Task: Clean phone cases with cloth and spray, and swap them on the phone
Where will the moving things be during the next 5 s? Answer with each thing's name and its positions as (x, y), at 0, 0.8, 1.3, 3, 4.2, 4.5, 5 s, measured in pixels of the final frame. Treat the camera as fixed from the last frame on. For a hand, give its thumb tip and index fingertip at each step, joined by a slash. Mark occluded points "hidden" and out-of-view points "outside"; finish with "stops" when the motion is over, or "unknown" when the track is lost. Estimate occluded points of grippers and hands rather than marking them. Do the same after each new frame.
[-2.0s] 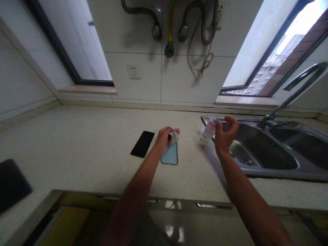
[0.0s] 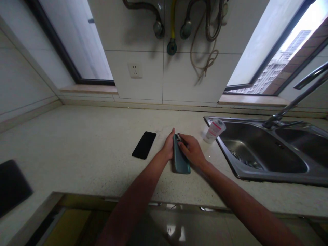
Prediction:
light blue cartoon phone case: (181, 156) (171, 144) (173, 147) (177, 153) (180, 155) (175, 148) (180, 147)
small white cleaning cloth: (179, 137) (174, 160) hidden (180, 146) (181, 139) (187, 137) (190, 138)
left hand: (175, 130)/(184, 134) (161, 128)/(169, 130) (164, 129)/(172, 131) (173, 130)/(178, 135) (176, 129)/(184, 135) (170, 124)/(178, 130) (178, 131)/(177, 131)
right hand: (182, 141)/(178, 136) (174, 161)/(169, 164) unknown

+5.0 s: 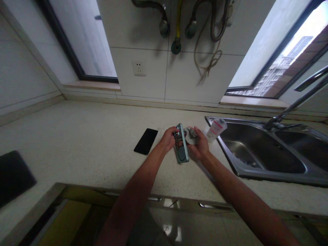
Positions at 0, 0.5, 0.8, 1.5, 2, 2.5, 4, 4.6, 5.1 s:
light blue cartoon phone case: (181, 143) (178, 144) (180, 142) (174, 133) (171, 133) (170, 135) (170, 134) (169, 137) (179, 144)
small white cleaning cloth: (191, 135) (193, 130) (194, 127) (181, 137) (171, 144) (179, 139) (168, 143) (179, 147) (182, 133)
left hand: (180, 129)/(178, 129) (177, 127)/(178, 128) (176, 129)/(180, 127) (169, 125)/(179, 126) (163, 122)/(177, 122) (159, 121)/(172, 120) (160, 125)/(174, 125) (158, 125)/(170, 121) (170, 126)/(183, 125)
right hand: (193, 128)/(189, 130) (182, 134)/(181, 130) (195, 127)/(194, 121) (169, 154)/(165, 139) (170, 155)/(167, 140) (180, 150)/(172, 147) (173, 151)/(164, 149) (183, 149)/(177, 148) (185, 135)/(181, 131)

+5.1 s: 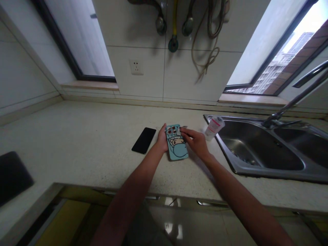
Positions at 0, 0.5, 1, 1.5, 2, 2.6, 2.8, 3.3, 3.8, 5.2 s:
light blue cartoon phone case: (177, 143) (183, 150) (182, 155) (175, 141) (173, 146) (166, 140) (167, 138) (166, 136) (165, 135) (176, 140)
small white cleaning cloth: (179, 131) (180, 129) (175, 129) (169, 147) hidden hidden hidden (182, 151) (186, 150) hidden
left hand: (168, 125)/(181, 124) (179, 128)/(188, 133) (167, 124)/(186, 130) (164, 124)/(180, 127) (164, 123)/(179, 125) (156, 126)/(166, 126) (153, 123)/(165, 125) (167, 121)/(172, 119) (159, 119)/(171, 120) (167, 123)/(182, 128)
right hand: (183, 134)/(179, 130) (184, 132)/(179, 127) (179, 141)/(170, 137) (174, 151)/(167, 149) (183, 142)/(178, 141) (173, 164)/(167, 146) (177, 151)/(172, 140) (180, 146)/(178, 142) (185, 148)/(181, 141) (177, 157)/(174, 159)

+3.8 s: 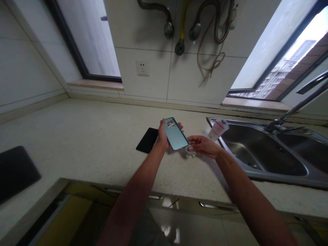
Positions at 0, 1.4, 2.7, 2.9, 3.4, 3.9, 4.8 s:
light blue cartoon phone case: (175, 134) (184, 139) (187, 141) (186, 142) (192, 151) (194, 154) (194, 154)
white smartphone with black screen: (148, 140) (148, 140) (148, 140) (148, 140) (148, 140) (148, 140) (172, 140)
small white cleaning cloth: (190, 151) hidden hidden hidden (192, 140) (195, 135) (185, 139)
left hand: (163, 120)/(176, 121) (171, 124)/(186, 129) (175, 126)/(187, 131) (174, 126)/(185, 131) (180, 134)/(181, 139) (161, 135)/(151, 130) (170, 126)/(173, 130)
right hand: (189, 149)/(185, 142) (181, 158)/(177, 160) (180, 154)/(175, 150) (186, 156)/(181, 157) (191, 142)/(188, 140) (197, 134)/(196, 128) (187, 139)/(184, 135)

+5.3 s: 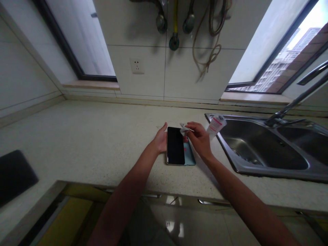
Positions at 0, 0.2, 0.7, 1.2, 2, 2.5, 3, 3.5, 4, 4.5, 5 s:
white smartphone with black screen: (175, 146) (178, 153) (169, 138) (174, 146) (175, 145) (173, 142) (175, 144) (180, 152) (172, 136) (172, 133) (167, 134)
small white cleaning cloth: (184, 129) (171, 136) (168, 155) (180, 133) (177, 139) (175, 147) (171, 149) (175, 131) (168, 152) (179, 139) (182, 143)
left hand: (168, 124)/(180, 130) (173, 128)/(177, 135) (161, 124)/(174, 127) (169, 124)/(181, 131) (168, 122)/(181, 129) (165, 121)/(179, 127) (168, 123)/(181, 130) (173, 124)/(186, 131) (162, 121)/(175, 126) (155, 117)/(166, 124) (154, 119)/(168, 120)
right hand: (187, 131)/(186, 127) (177, 140)/(169, 138) (171, 156)/(164, 156) (182, 133)/(177, 132) (180, 140)/(176, 139) (177, 148)/(174, 149) (173, 150)/(170, 149) (178, 133)/(173, 130) (170, 157)/(167, 153) (176, 141)/(173, 135) (175, 142)/(178, 141)

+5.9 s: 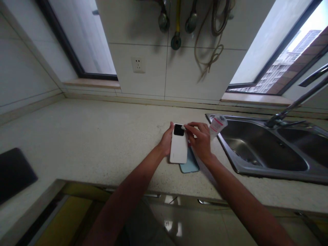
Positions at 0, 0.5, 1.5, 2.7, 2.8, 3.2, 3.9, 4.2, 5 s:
white smartphone with black screen: (179, 144) (178, 145) (180, 146) (170, 135) (170, 134) (167, 133) (173, 138) (176, 142) (176, 143)
small white cleaning cloth: (184, 128) (173, 138) (187, 127) (166, 157) (165, 157) (181, 142) (179, 134) (183, 128) (180, 131)
left hand: (173, 123)/(187, 127) (169, 122)/(186, 128) (171, 123)/(188, 129) (156, 118)/(174, 118) (157, 118)/(174, 117) (151, 119)/(167, 115) (162, 118)/(181, 122) (168, 121)/(184, 126) (166, 119)/(183, 125)
right hand: (188, 130)/(183, 126) (175, 142)/(171, 141) (188, 129)/(184, 126) (170, 159)/(168, 160) (169, 161)/(169, 162) (183, 148)/(183, 148) (182, 134)/(179, 134) (186, 130)/(182, 128) (183, 132)/(178, 131)

